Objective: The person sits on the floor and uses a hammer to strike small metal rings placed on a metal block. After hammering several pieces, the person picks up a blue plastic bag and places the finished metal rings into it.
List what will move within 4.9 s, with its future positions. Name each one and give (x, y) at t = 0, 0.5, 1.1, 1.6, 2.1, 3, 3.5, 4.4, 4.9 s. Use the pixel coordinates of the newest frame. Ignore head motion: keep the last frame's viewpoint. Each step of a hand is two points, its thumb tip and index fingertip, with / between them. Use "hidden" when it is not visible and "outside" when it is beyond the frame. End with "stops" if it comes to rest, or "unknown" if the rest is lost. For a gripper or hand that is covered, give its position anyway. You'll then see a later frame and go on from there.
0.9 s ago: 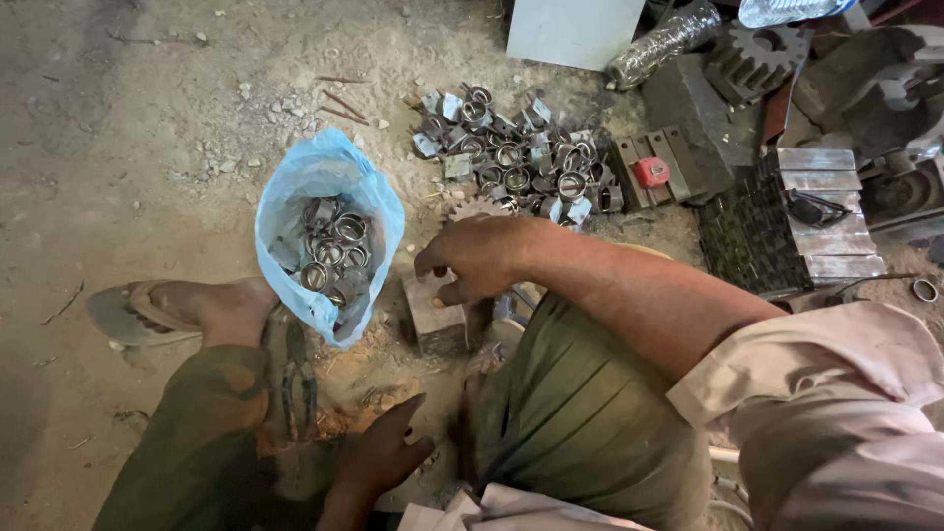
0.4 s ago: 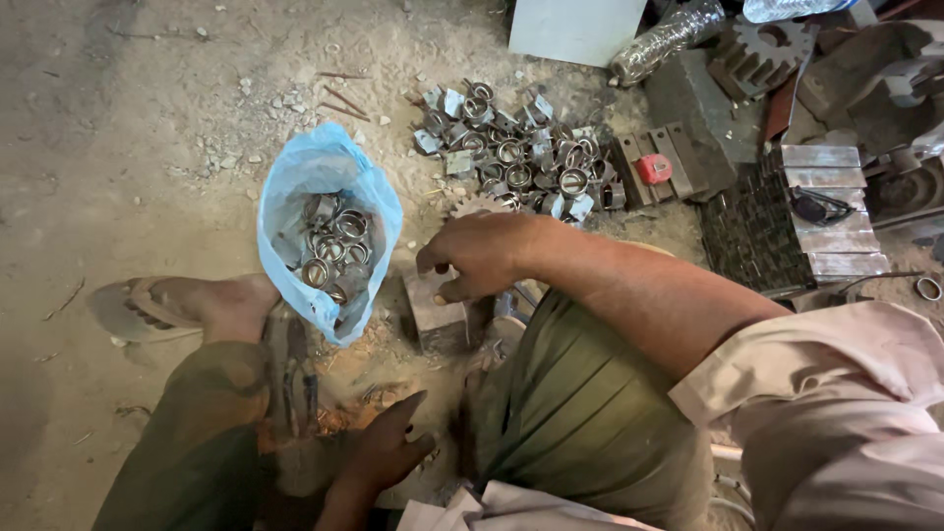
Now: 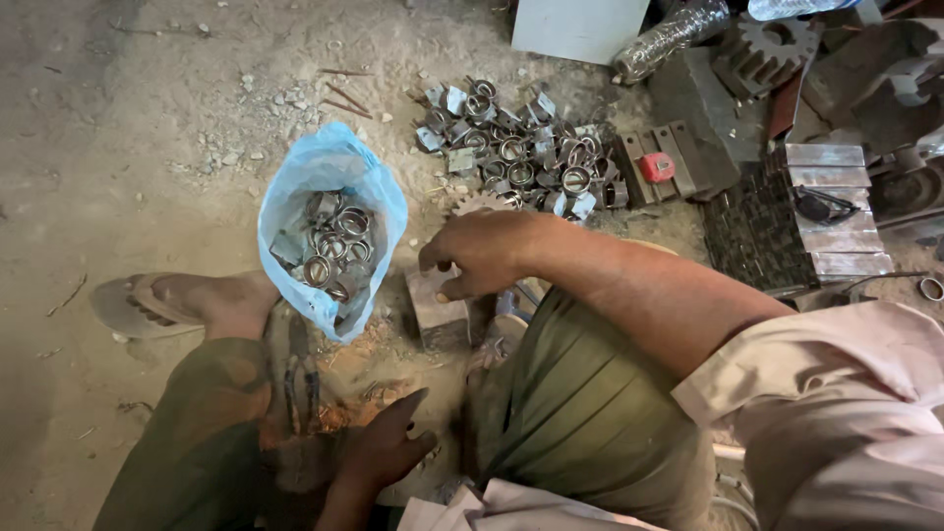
left hand: (432, 440)/(422, 389) (432, 439)/(423, 388) (425, 436)/(413, 391) (428, 435)/(415, 389) (427, 436)/(414, 391) (432, 436)/(420, 386) (434, 437)/(420, 389) (484, 419)/(469, 373) (499, 417)/(483, 370)
right hand: (446, 301)/(428, 271) (446, 300)/(427, 271) (442, 298)/(420, 267) (438, 295)/(420, 267) (443, 294)/(421, 264) (444, 292)/(423, 264) (444, 294)/(425, 265) (378, 290)/(354, 262) (382, 295)/(375, 277)

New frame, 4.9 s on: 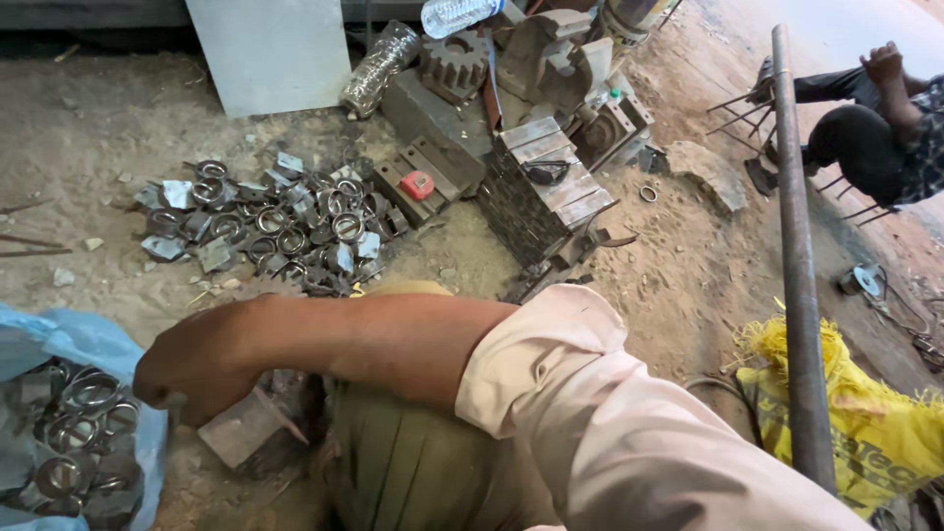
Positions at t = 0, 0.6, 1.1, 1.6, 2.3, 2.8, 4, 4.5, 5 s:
blue plastic bag: (71, 425) (71, 425) (48, 429) (9, 432) outside outside outside outside outside
left hand: (394, 474)/(367, 432) (242, 502)/(164, 483) outside outside outside/(53, 530) outside/(43, 523) outside/(63, 518) outside/(67, 516) outside/(56, 522)
right hand: (194, 418)/(183, 401) (253, 358)/(231, 333) (249, 369)/(227, 338) (215, 389)/(182, 372) (160, 448)/(113, 420) (131, 477)/(110, 391) (131, 473)/(131, 409) (98, 486)/(128, 417) (131, 468)/(133, 419)

